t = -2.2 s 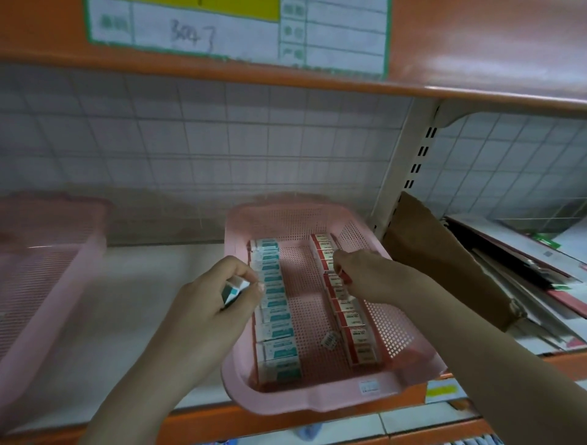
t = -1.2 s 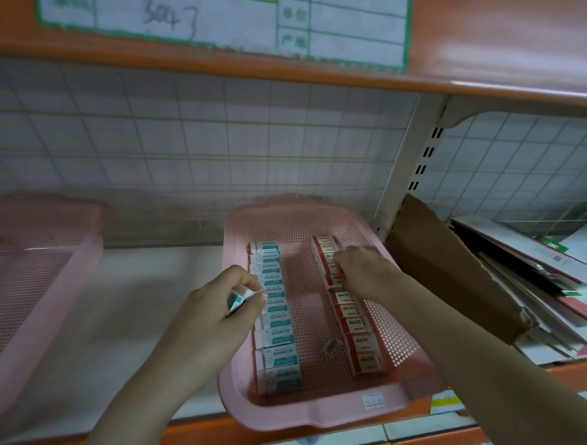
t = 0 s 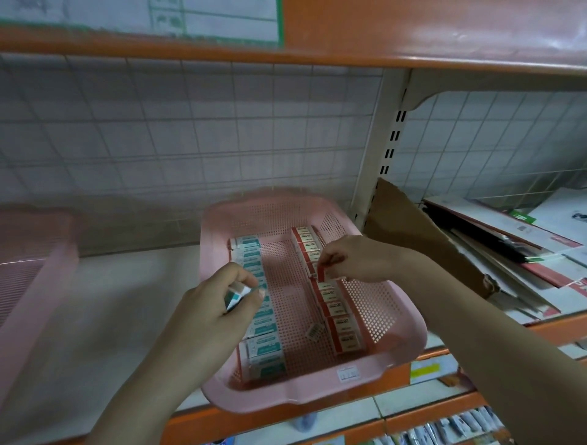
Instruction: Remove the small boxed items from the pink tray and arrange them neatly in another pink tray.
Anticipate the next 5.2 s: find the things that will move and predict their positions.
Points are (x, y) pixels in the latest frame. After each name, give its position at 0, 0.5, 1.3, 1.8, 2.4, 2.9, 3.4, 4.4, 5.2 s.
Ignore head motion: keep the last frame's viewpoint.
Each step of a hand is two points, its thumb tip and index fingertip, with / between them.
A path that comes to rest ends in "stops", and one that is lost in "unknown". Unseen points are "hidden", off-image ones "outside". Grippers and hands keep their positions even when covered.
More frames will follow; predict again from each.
small teal and white box: (237, 295) (230, 295) (226, 292) (271, 276) (263, 273) (271, 272) (247, 263) (251, 246) (244, 244)
small teal and white box: hidden hidden hidden hidden (234, 280) (197, 275) (210, 269) (205, 259) (197, 254)
left hand: (262, 283)/(263, 283) (254, 284)/(257, 284) (250, 281)/(251, 282) (286, 281)/(281, 274) (265, 278)/(257, 281) (223, 265)/(208, 285) (237, 260)/(238, 268) (200, 242)/(206, 254) (197, 242)/(206, 232)
right hand: (321, 269)/(313, 265) (323, 288)/(317, 277) (320, 276)/(320, 267) (286, 261)/(278, 261) (271, 290)/(259, 263) (277, 274)/(273, 261) (250, 272)/(235, 257) (251, 247)/(247, 244) (257, 234)/(250, 236)

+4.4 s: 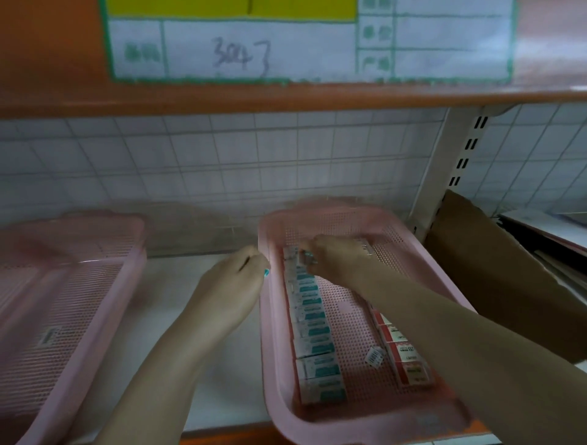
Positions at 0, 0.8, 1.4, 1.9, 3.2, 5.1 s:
small teal and white box: (265, 273) (260, 268) (298, 262) (307, 274) hidden hidden
left hand: (262, 255)/(266, 267) (260, 256)/(269, 246) (291, 254)/(291, 249) (273, 265)/(267, 262) (191, 312)/(190, 326) unknown
right hand: (305, 259)/(302, 256) (312, 246)/(304, 247) (303, 271)/(290, 247) (310, 276)/(314, 262) (284, 293)/(287, 297) unknown

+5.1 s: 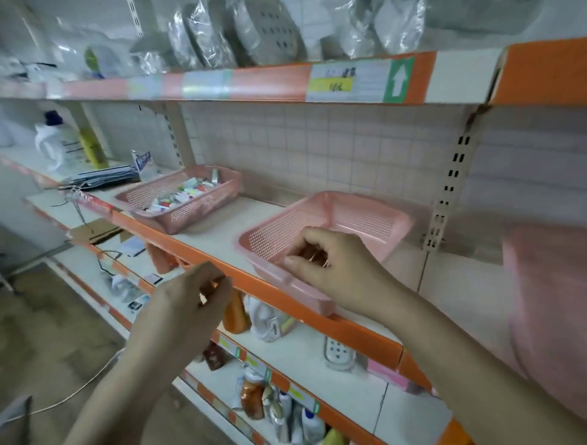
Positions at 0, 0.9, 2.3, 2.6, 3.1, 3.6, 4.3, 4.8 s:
small red and white box: hidden (175, 164) (195, 173) (199, 175) (203, 180) (206, 185) (187, 166) (187, 170)
left hand: (227, 282)/(225, 285) (155, 174)/(155, 181) (212, 191)/(220, 183) (204, 177)/(207, 172) (172, 161)/(175, 164) (168, 165)/(170, 170) (170, 168)/(173, 169) (185, 175)/(183, 173)
right hand: (287, 260)/(290, 262) (180, 191)/(183, 193) (203, 181)/(205, 182) (211, 179)/(212, 183) (211, 188)/(209, 187) (208, 189)/(218, 185) (187, 166)/(193, 167) (188, 171)/(198, 170)

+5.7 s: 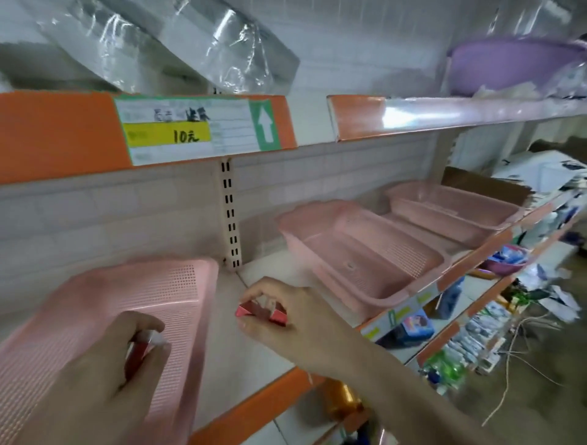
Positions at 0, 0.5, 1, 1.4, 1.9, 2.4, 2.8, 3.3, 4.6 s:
small red and white box: (261, 313) (331, 258) (465, 230) (512, 216) (489, 203) (472, 208) (466, 212) (465, 213) (474, 214)
small red and white box: hidden hidden (468, 230) (503, 215) (489, 194) (486, 191) (483, 196) stops
small teal and white box: hidden hidden (456, 229) (492, 214) (483, 194) (480, 192) (477, 197) stops
right hand: (238, 316)/(240, 299) (319, 258)/(315, 250) (461, 232)/(452, 227) (507, 222)/(503, 217) (490, 211)/(482, 201) (472, 207)/(469, 211) (468, 212)/(463, 210) (467, 210)/(460, 209) (476, 213)/(469, 211)

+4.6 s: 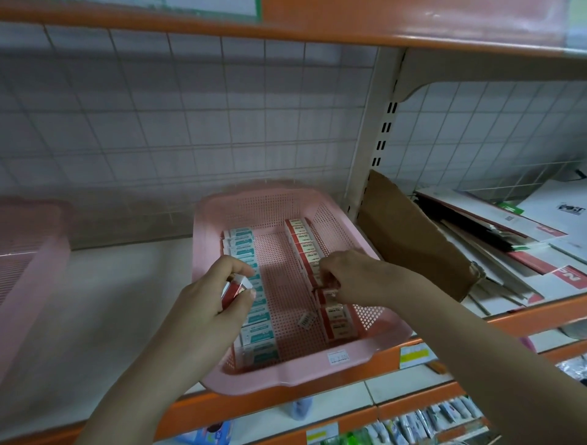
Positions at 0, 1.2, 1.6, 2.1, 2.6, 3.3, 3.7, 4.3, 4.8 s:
small red and white box: (232, 291) (283, 298) (326, 284) (333, 304) (334, 307) hidden hidden hidden hidden
small teal and white box: (245, 283) (257, 292) (253, 287) (251, 286) (266, 288) (259, 282) (263, 283) (275, 283) (244, 262)
left hand: (253, 283)/(259, 274) (281, 289)/(280, 292) (261, 284)/(275, 282) (259, 285)/(267, 280) (278, 288)/(277, 293) (262, 283)/(267, 288) (258, 289)/(259, 276) (215, 273)/(216, 262) (202, 288)/(201, 280)
right hand: (332, 290)/(325, 280) (289, 293)/(284, 278) (326, 288)/(322, 273) (342, 293)/(332, 285) (319, 283)/(317, 275) (270, 290)/(261, 272) (271, 290)/(269, 272) (278, 285)/(276, 274) (251, 257)/(249, 248)

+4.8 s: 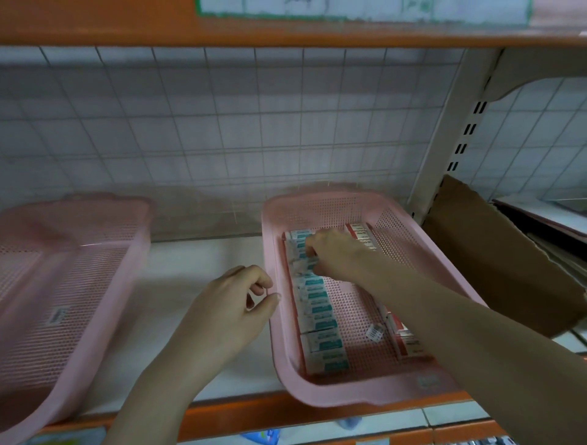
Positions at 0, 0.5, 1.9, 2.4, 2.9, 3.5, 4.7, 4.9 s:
left hand: (280, 291)/(278, 283) (276, 286)/(276, 281) outside unknown
right hand: (315, 261)/(312, 251) (307, 256)/(310, 252) outside/(102, 444) outside unknown

